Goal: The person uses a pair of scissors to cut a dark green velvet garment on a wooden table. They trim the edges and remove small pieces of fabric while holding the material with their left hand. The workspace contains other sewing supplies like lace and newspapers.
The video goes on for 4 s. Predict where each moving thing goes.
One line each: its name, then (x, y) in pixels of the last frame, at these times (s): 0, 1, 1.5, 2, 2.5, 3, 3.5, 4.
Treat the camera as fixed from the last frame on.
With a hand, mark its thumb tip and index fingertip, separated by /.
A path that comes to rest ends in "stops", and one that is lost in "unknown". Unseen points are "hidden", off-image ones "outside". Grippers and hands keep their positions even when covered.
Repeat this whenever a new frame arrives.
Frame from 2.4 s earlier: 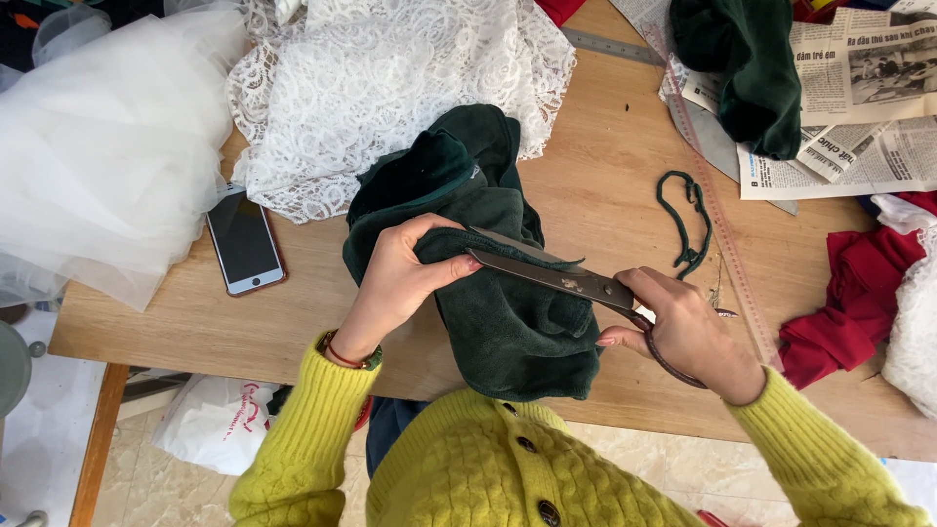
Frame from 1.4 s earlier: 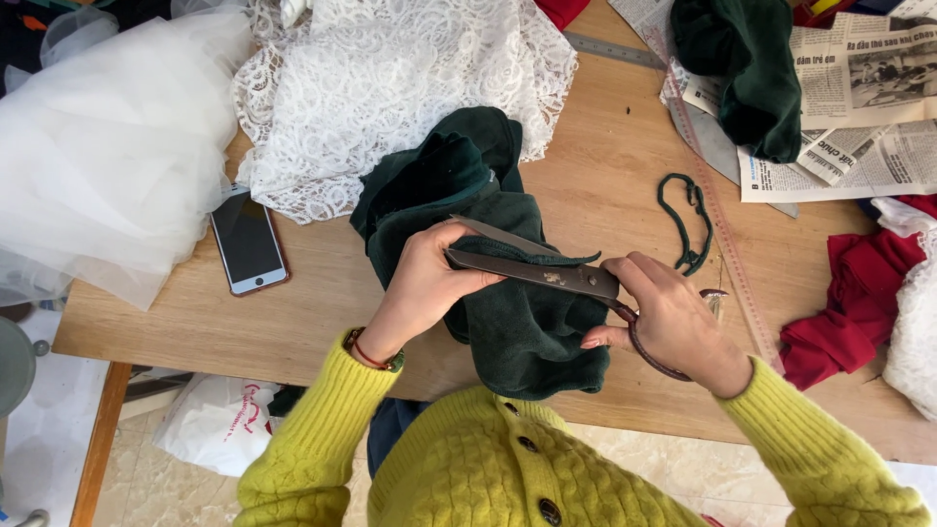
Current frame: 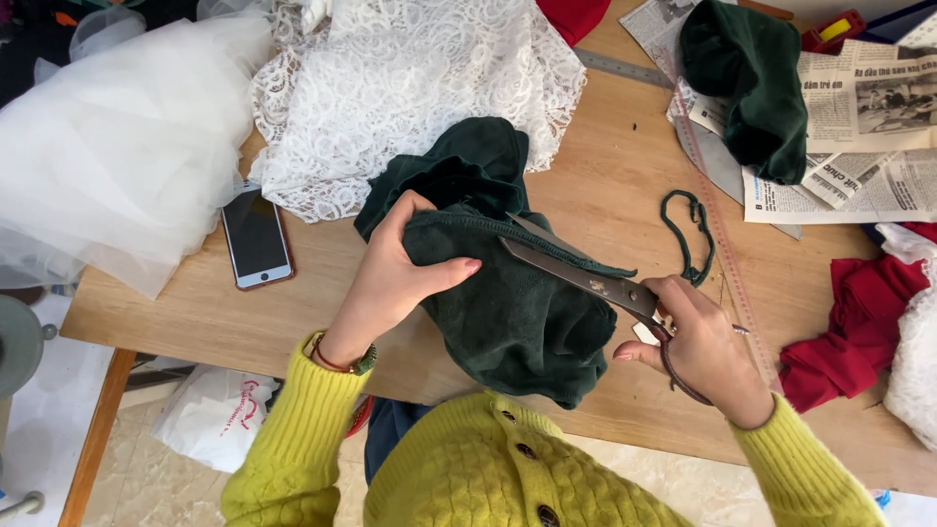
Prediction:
large metal tailor's scissors: (621, 294) (614, 298) (609, 289) (616, 293) (646, 285) (654, 299) (652, 292) (639, 283)
dark green velvet garment: (486, 261) (493, 253) (499, 249) (500, 254) (513, 257) (505, 253) (512, 247) (511, 247)
left hand: (472, 261)/(447, 227) (484, 264)/(461, 223) (511, 280)/(497, 229) (520, 282)/(507, 232) (483, 265)/(439, 236) (524, 266)/(509, 232) (524, 248)/(514, 238) (528, 248)/(515, 241)
right hand: (610, 354)/(640, 291) (611, 346)/(630, 305) (604, 364)/(632, 276) (611, 361)/(636, 295) (641, 342)/(679, 300) (646, 351)/(686, 298) (641, 340)/(694, 286) (635, 356)/(667, 275)

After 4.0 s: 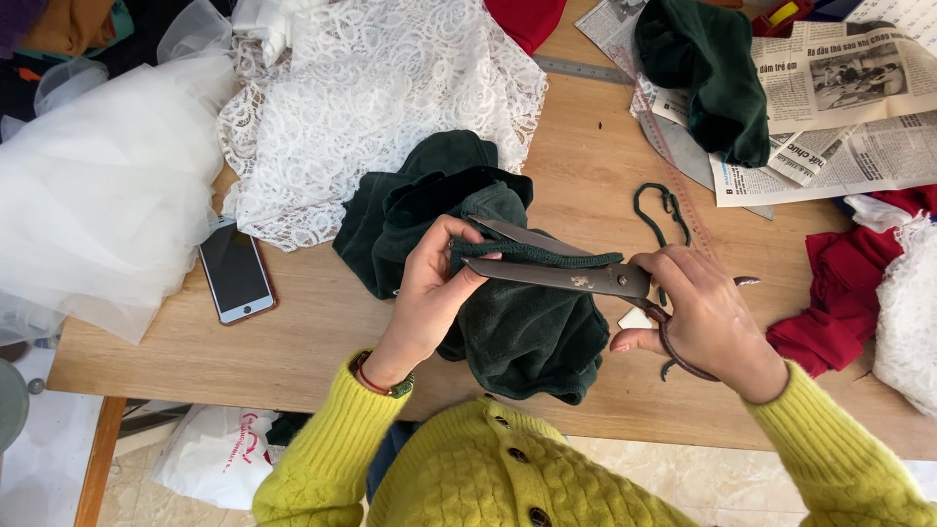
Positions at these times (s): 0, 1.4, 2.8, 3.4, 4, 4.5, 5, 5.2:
large metal tailor's scissors: (611, 280) (620, 281) (624, 282) (607, 286) (624, 246) (558, 267) (623, 273) (629, 348)
short green fabric strip: (553, 256) (563, 264) (571, 262) (576, 268) (571, 227) stops
left hand: (494, 257)/(481, 251) (517, 285)/(515, 262) (523, 290)/(520, 266) (542, 297)/(538, 287) (533, 323)/(514, 295) (525, 308)/(525, 317) (525, 308)/(523, 294) (522, 300)/(520, 292)
right hand: (613, 352)/(637, 269) (616, 340)/(657, 265) (621, 330)/(667, 268) (600, 346)/(639, 270) (595, 292)/(612, 278) (545, 316)/(566, 297) (602, 349)/(607, 309) (680, 411)/(631, 375)

